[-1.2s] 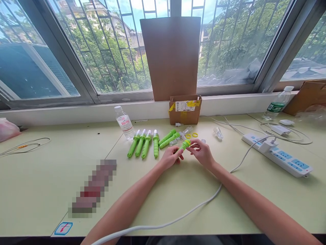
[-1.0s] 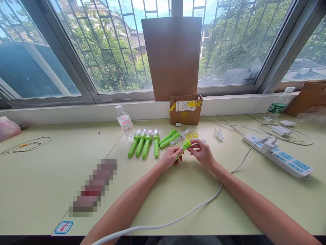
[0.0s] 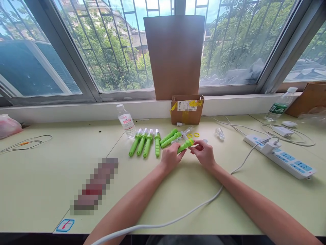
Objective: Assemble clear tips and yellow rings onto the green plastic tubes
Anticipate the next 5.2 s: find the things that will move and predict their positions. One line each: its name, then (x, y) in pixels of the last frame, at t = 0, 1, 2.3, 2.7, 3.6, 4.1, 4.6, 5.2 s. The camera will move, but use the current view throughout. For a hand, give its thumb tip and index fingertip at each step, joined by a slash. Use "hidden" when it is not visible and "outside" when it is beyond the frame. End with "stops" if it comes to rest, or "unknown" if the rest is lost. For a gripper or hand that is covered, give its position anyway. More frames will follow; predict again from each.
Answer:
left hand: (185, 150)/(181, 148) (184, 152)/(183, 144) (184, 147)/(182, 151) (183, 146)/(181, 151) (186, 150)/(182, 147) (186, 149)/(182, 152) (184, 146)/(181, 151) (181, 143)/(180, 150)

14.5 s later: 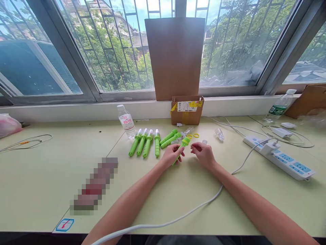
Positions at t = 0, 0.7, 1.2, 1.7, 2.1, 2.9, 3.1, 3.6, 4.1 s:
green plastic tube: (181, 148) (181, 147) (183, 148) (185, 155) (185, 155) (183, 152) (184, 150) (176, 143) (177, 143)
yellow ring: (186, 141) (186, 140) (188, 144) (192, 153) (192, 152) (190, 150) (189, 145) (177, 139) (178, 139)
translucent white nozzle tip: (205, 142) (205, 142) (197, 144) (198, 152) (197, 150) (196, 148) (196, 140) (177, 131) (176, 131)
left hand: (185, 148)/(184, 151) (185, 147)/(183, 151) (185, 151)/(184, 147) (187, 160)/(185, 157) (188, 158)/(185, 154) (184, 155)/(181, 152) (185, 153)/(183, 150) (179, 146)/(177, 146) (179, 146)/(177, 146)
right hand: (191, 146)/(191, 148) (202, 140)/(206, 136) (197, 142)/(194, 141) (196, 145)/(198, 154) (196, 144)/(195, 146) (195, 142)/(198, 151) (207, 138)/(197, 146) (184, 151)/(181, 143) (185, 150)/(181, 145)

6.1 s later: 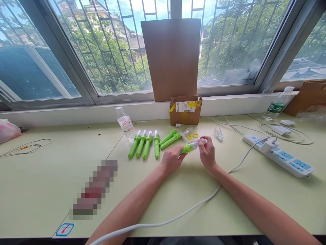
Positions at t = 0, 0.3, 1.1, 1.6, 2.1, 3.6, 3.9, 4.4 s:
translucent white nozzle tip: (195, 145) (194, 146) (193, 147) (193, 150) stops
clear plastic cap: (202, 142) (200, 144) (197, 146) (195, 150) (194, 149) (192, 151) (192, 150) (193, 153)
right hand: (200, 140)/(200, 139) (198, 140)/(198, 144) (197, 141)/(196, 143) (195, 143)/(196, 150) (195, 143)/(194, 148) (192, 146)/(192, 149) (190, 148)/(190, 149) (187, 157)/(187, 151)

